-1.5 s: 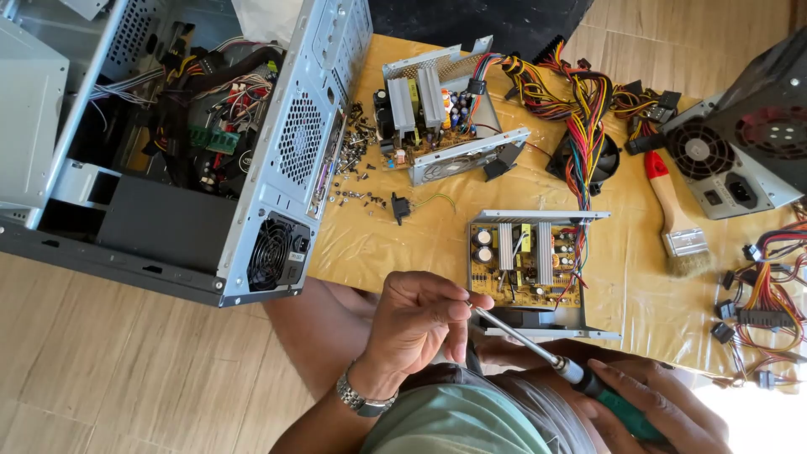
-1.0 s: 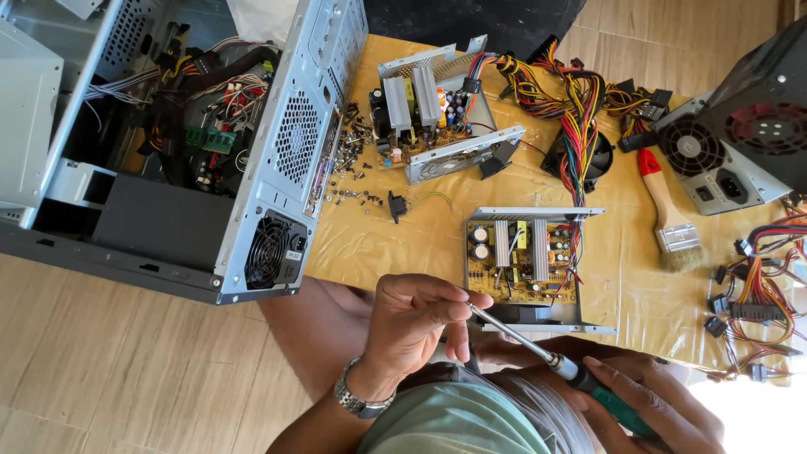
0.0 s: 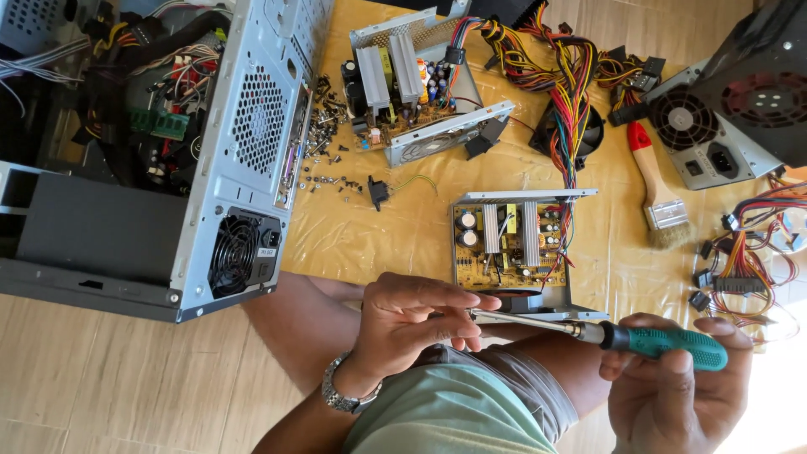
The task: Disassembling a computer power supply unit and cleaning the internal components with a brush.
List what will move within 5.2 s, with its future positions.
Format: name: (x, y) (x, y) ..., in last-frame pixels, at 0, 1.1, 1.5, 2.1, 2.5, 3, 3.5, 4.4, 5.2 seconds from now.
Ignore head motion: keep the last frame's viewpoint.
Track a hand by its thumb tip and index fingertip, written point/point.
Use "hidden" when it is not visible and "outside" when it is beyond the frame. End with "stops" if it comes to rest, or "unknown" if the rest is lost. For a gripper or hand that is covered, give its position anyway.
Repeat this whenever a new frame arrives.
green-handled screwdriver: (603, 334) (527, 294) (498, 302) (503, 295) (499, 296) (499, 295) (501, 300) (520, 304) (511, 302)
left hand: (468, 330)/(475, 303) (466, 311)/(451, 267) (438, 296)/(447, 274) (491, 340)/(517, 278) (499, 331)/(520, 270) (493, 313)/(519, 281) (474, 331)/(466, 242) (466, 328)/(458, 245) (466, 327)/(463, 247)
right hand: (681, 359)/(702, 333) (562, 319)/(615, 295) (515, 346)/(550, 301) (506, 324)/(544, 280) (510, 319)/(529, 291) (500, 322)/(524, 289) (511, 326)/(505, 305) (567, 328)/(540, 303) (520, 296)/(543, 321)

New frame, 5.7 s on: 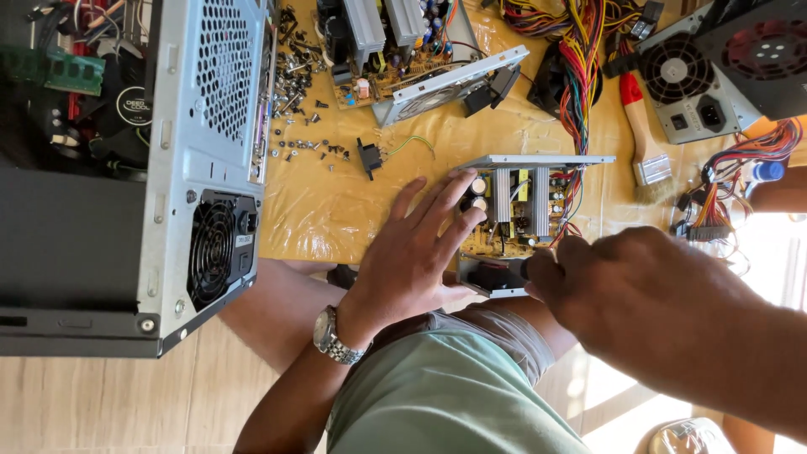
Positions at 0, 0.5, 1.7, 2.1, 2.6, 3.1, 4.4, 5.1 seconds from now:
green-handled screwdriver: (526, 269) (523, 262) hidden hidden hidden hidden hidden (675, 222)
right hand: (580, 291)/(562, 274) (543, 284)/(548, 254) (527, 308)/(555, 297) (535, 283)/(531, 281) (554, 278)/(530, 267) (560, 278)/(535, 269) (532, 291)/(542, 323) (668, 245)/(695, 202)

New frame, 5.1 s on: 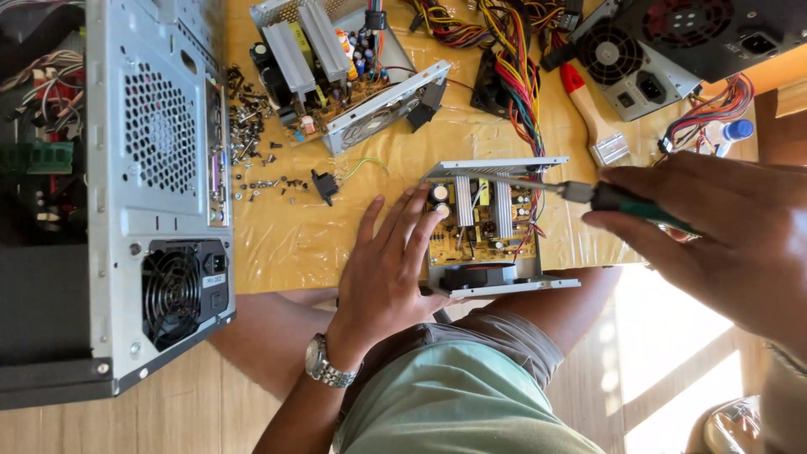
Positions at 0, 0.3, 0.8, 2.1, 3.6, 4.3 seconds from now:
green-handled screwdriver: (595, 195) (612, 193) (592, 193) (596, 211) (574, 187) (571, 192)
left hand: (462, 299)/(441, 210) (482, 303)/(439, 197) (482, 255)/(452, 185) (441, 215)/(440, 212) (279, 204)/(240, 177) (256, 166)/(252, 170)
right hand: (592, 218)/(610, 173) (600, 204)/(620, 197) (585, 206)/(596, 199) (583, 214)/(603, 212) (569, 199)/(587, 191) (567, 204)/(585, 195)

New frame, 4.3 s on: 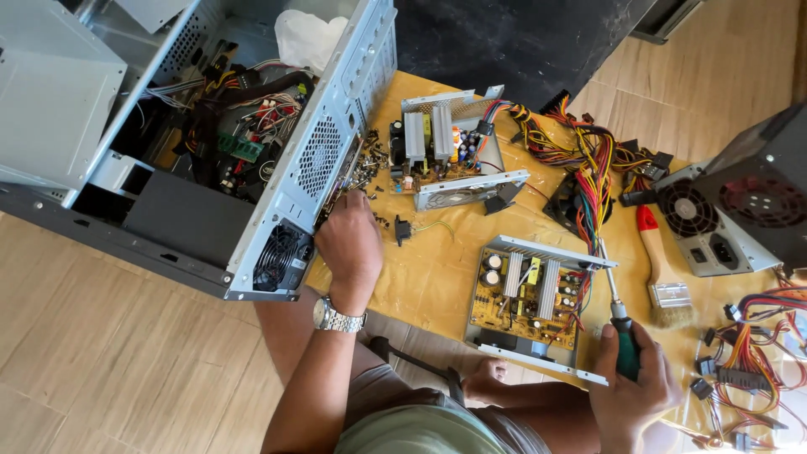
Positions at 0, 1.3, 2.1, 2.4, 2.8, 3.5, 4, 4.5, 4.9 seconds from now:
green-handled screwdriver: (620, 318) (572, 405) (581, 402) (580, 397) (574, 392) (669, 332) (616, 307) (625, 316) (644, 342)
small silver screw: hidden (467, 319) (467, 338) (469, 334) (465, 329) hidden hidden hidden hidden
left hand: (366, 198)/(362, 200) (455, 328)/(441, 302) (462, 345)/(447, 321) (464, 343)/(451, 322) (460, 334)/(444, 317) (365, 245)/(362, 241) (365, 230)/(362, 220) (378, 229)/(384, 223) (383, 224)/(386, 220)
right hand: (613, 327)/(634, 326) (602, 449)/(625, 428) (635, 436)/(648, 421) (626, 424)/(654, 414) (618, 429)/(637, 411) (694, 366)/(702, 383) (634, 334)/(657, 350) (631, 328)/(649, 337) (676, 384)/(658, 366)

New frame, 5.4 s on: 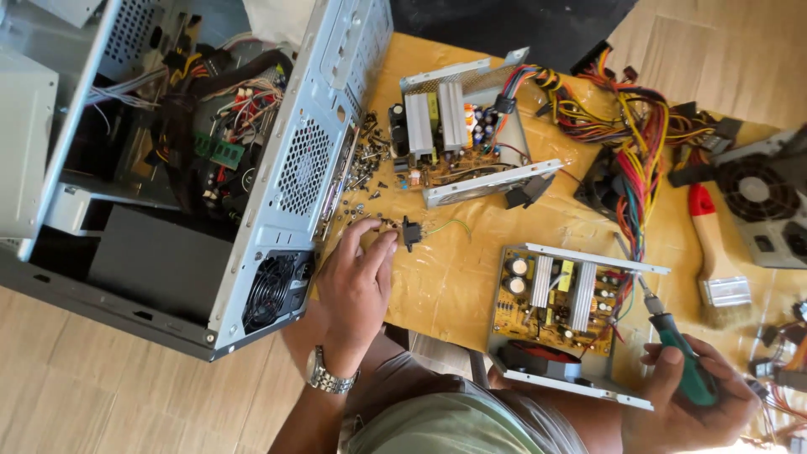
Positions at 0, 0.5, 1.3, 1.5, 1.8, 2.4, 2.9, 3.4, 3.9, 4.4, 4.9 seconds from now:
green-handled screwdriver: (661, 318) (738, 396) (639, 445) (637, 445) (623, 443) (610, 405) (650, 406) (621, 316) (561, 259) (544, 255) (536, 264)
small silver screw: hidden (447, 312) (509, 377) (506, 379) (491, 378) (485, 376) (519, 328) (502, 271) hidden hidden hidden
left hand: (394, 241)/(393, 234) (442, 320)/(450, 310) (501, 379)/(510, 369) (495, 384)/(506, 374) (483, 384)/(494, 374) (476, 384)/(486, 373) (484, 384)/(483, 311) (503, 398)/(493, 310) (497, 378)/(487, 303) (496, 374)/(486, 303) (490, 275)/(498, 251)
right hand: (675, 352)/(709, 366) outside outside outside outside (684, 452)/(704, 432) outside/(785, 450) (687, 354)/(783, 352) (586, 270)/(638, 230) (557, 259)/(592, 221) (530, 258)/(560, 211)

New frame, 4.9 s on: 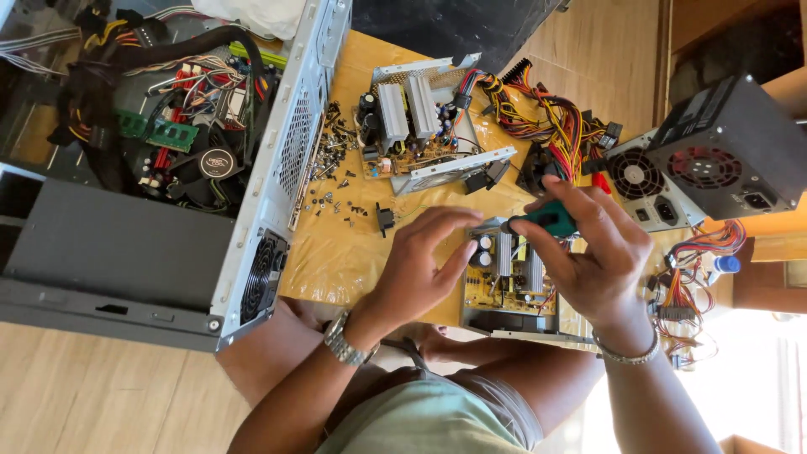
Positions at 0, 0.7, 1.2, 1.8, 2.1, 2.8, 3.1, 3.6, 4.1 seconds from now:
green-handled screwdriver: (530, 223) (534, 213) (533, 213) (533, 216) (537, 219) (543, 235) (545, 232) (649, 318) (572, 289)
left hand: (478, 245)/(484, 222) (521, 236)/(535, 212) (518, 227)/(536, 205) (506, 235)/(524, 212) (497, 236)/(528, 208) (458, 276)/(480, 218) (457, 268)/(464, 222) (447, 262)/(462, 238) (347, 232)/(328, 204)
right hand: (523, 220)/(550, 175) (535, 218)/(562, 166) (525, 218)/(559, 170) (529, 213)/(547, 184) (534, 211)/(562, 187) (548, 235)/(576, 204) (589, 245)/(613, 197) (697, 279)/(718, 262) (566, 268)/(585, 254)

